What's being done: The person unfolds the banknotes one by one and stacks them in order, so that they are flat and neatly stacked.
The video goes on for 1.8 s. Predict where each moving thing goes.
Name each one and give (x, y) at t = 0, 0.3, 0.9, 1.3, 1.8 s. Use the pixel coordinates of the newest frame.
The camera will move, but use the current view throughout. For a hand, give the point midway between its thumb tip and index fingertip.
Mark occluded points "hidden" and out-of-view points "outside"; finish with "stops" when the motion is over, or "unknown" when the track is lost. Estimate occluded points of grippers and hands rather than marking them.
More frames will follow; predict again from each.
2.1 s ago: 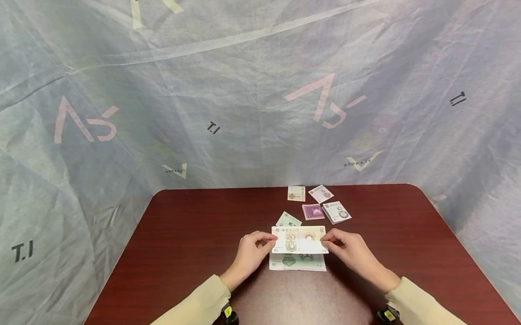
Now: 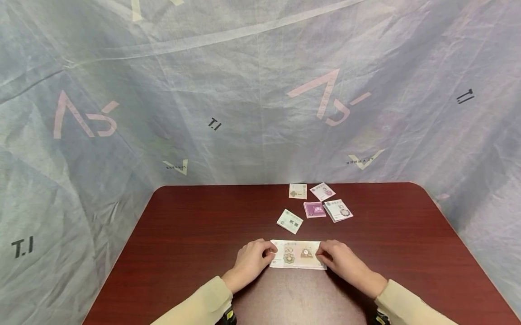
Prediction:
left hand: (275, 255) (275, 256) (276, 258) (282, 248) (313, 213)

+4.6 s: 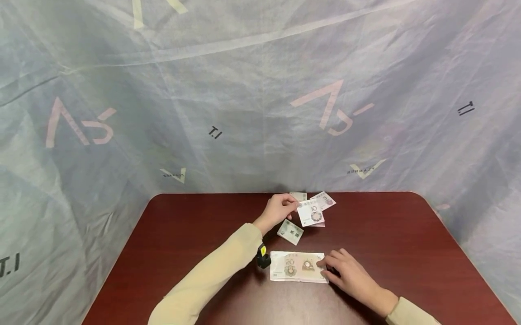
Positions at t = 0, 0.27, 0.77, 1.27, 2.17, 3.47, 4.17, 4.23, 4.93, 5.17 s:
blue and white 10 banknote: (310, 213) (306, 216) (298, 229) (297, 247) (301, 253) (303, 251) (300, 264) stops
left hand: (300, 206) (295, 208) (287, 221) (287, 235) (279, 240) (280, 248) (277, 263) stops
right hand: (321, 271) (321, 270) (321, 271) (320, 261) (324, 255) (326, 252) (321, 266) stops

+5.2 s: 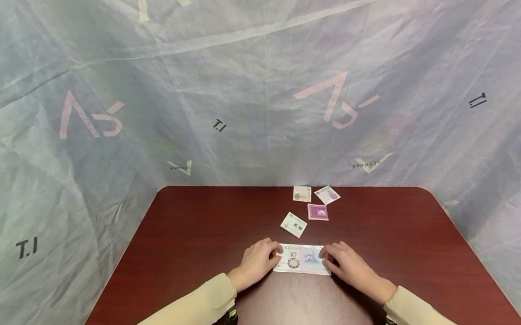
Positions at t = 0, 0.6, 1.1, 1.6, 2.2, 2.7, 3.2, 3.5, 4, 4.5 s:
light purple 5 banknote: (327, 195) (327, 195) (327, 195) (327, 195) (327, 195) (327, 195) (326, 195) (326, 195) (327, 193) (335, 202)
right hand: (323, 260) (323, 260) (324, 261) (324, 262) (332, 227) (345, 200) (339, 196) (338, 197) (339, 199) (348, 203)

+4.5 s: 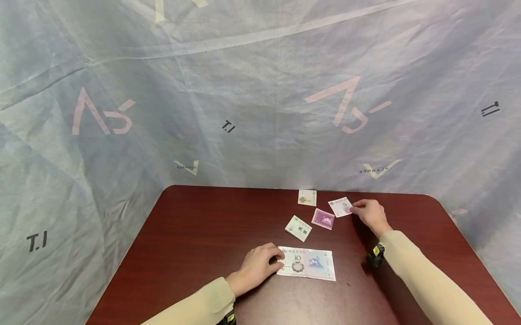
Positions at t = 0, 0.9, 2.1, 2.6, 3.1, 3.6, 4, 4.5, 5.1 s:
light purple 5 banknote: (341, 207) (335, 221) (315, 239) (315, 239) (314, 240) (312, 240) (312, 241) (312, 245) (310, 246)
left hand: (284, 263) (283, 263) (297, 246) (301, 243) (302, 244) (300, 241) (299, 243) (299, 246) (296, 247)
right hand: (354, 208) (348, 226) (328, 247) (327, 246) (326, 247) (322, 249) (323, 249) (332, 237) (326, 240)

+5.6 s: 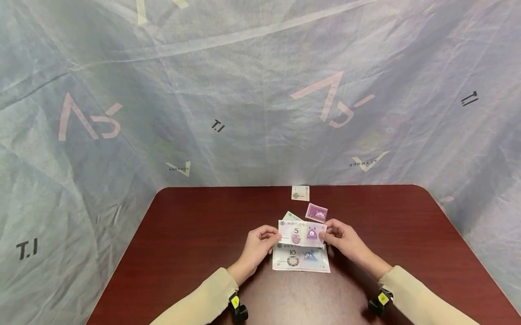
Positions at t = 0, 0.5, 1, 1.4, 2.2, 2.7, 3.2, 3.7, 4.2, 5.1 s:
light purple 5 banknote: (302, 234) (303, 235) (304, 241) (303, 242) (301, 254) stops
left hand: (281, 237) (280, 241) (284, 244) (283, 244) (280, 255) (280, 257) (279, 258) (279, 257) (280, 246) (283, 218)
right hand: (321, 234) (325, 236) (325, 244) (324, 245) (322, 257) stops

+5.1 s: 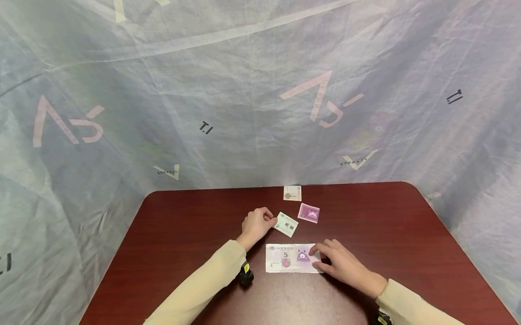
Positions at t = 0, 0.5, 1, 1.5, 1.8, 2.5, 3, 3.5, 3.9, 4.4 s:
pale green 2 banknote: (286, 224) (287, 225) (285, 223) (285, 220) (290, 223) (296, 234) (301, 237) (298, 232) stops
left hand: (275, 220) (278, 222) (276, 223) (276, 224) (279, 225) (284, 234) (282, 237) (276, 236) stops
right hand: (314, 261) (314, 261) (313, 261) (313, 262) (313, 261) (317, 231) (318, 234) (321, 233) (322, 228) (320, 238)

